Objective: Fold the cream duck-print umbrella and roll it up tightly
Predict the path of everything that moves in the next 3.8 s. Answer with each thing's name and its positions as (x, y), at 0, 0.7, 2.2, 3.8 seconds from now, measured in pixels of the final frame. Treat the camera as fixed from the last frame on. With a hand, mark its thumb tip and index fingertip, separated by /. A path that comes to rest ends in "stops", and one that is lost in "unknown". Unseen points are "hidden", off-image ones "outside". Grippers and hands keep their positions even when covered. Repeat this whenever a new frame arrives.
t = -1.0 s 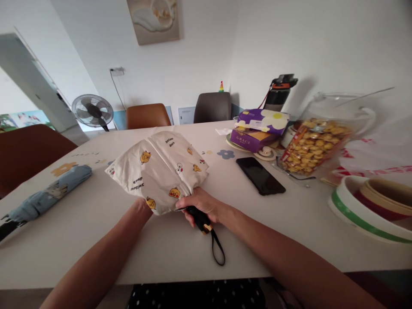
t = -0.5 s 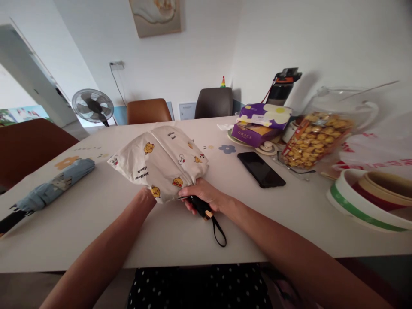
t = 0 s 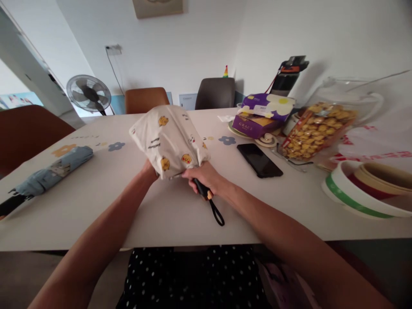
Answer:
cream duck-print umbrella: (176, 150) (195, 154) (206, 147) (178, 153)
right hand: (183, 174)/(192, 178) (192, 177)/(198, 183) (180, 196)/(178, 179) unknown

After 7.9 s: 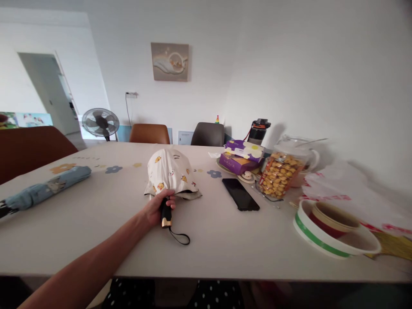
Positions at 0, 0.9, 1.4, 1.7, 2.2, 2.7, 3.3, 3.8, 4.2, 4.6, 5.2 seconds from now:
cream duck-print umbrella: (169, 177) (175, 171) (168, 171) (171, 173) (170, 174) (169, 175) (169, 175) (176, 177) (182, 176) (185, 178) (185, 178)
left hand: (175, 192)/(168, 194) (189, 196)/(187, 193) (175, 186)/(178, 184) (167, 185)/(167, 186) (164, 186)/(164, 186) (165, 184)/(166, 183) (176, 194)/(175, 192) (176, 194)/(174, 189) (153, 183)/(155, 186) (153, 184)/(143, 180) unknown

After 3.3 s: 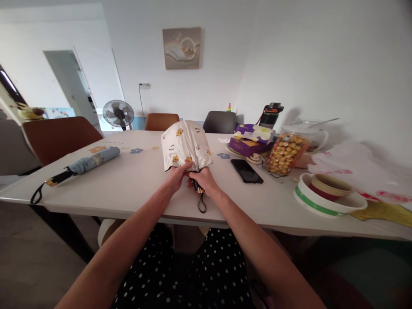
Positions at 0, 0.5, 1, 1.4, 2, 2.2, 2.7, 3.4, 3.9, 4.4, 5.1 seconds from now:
cream duck-print umbrella: (187, 149) (193, 151) (197, 151) (200, 152) (201, 151) (199, 151) (194, 155) (194, 152) (188, 156) (191, 154) (204, 152)
left hand: (193, 163)/(192, 163) (193, 164)/(190, 162) (174, 157)/(174, 161) (173, 159)/(165, 156) unknown
right hand: (187, 173)/(187, 170) (190, 173)/(190, 174) (194, 169)/(197, 173) (195, 170)/(198, 172) (194, 171)/(199, 174) (193, 171)/(198, 174) (187, 174)/(193, 176) (191, 173)/(195, 175) (187, 177)/(190, 180) (189, 173)/(194, 176) (199, 163)/(202, 167)

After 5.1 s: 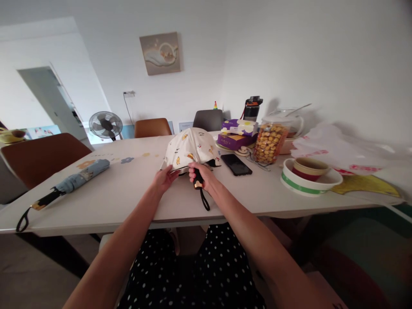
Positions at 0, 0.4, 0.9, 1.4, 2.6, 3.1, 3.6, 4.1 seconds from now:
left hand: (173, 165)/(173, 165) (168, 168)/(164, 165) (191, 148)/(190, 146) (188, 148)/(186, 144) (174, 170)/(174, 166) (195, 166)/(188, 154) (195, 152)/(205, 141) (159, 154)/(161, 144)
right hand: (188, 164)/(192, 167) (187, 167)/(192, 172) (184, 173)/(188, 176) (178, 178)/(180, 177) (182, 171)/(187, 178) (187, 173)/(187, 175) (183, 176)/(186, 177) (184, 178)/(187, 177)

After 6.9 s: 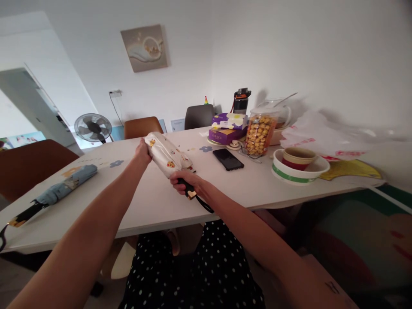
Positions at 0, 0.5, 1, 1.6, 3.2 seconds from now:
cream duck-print umbrella: (170, 159) (185, 161) (180, 159) (179, 156) (182, 155)
left hand: (143, 139)/(148, 140) (177, 148)/(176, 145) (201, 158)/(200, 157) (156, 151)/(155, 152) (153, 166)/(152, 164)
right hand: (169, 177)/(177, 178) (173, 178)/(176, 178) (171, 175)/(171, 180) (171, 176)/(176, 176) (177, 168)/(182, 171)

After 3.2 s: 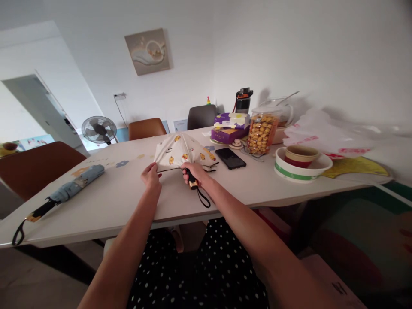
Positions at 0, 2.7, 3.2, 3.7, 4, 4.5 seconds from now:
cream duck-print umbrella: (184, 154) (182, 160) (175, 158) stops
right hand: (180, 167)/(184, 170) (161, 175)/(167, 177) (165, 166)/(170, 172) (167, 164)/(174, 172) (167, 165)/(174, 172) (168, 168)/(175, 172)

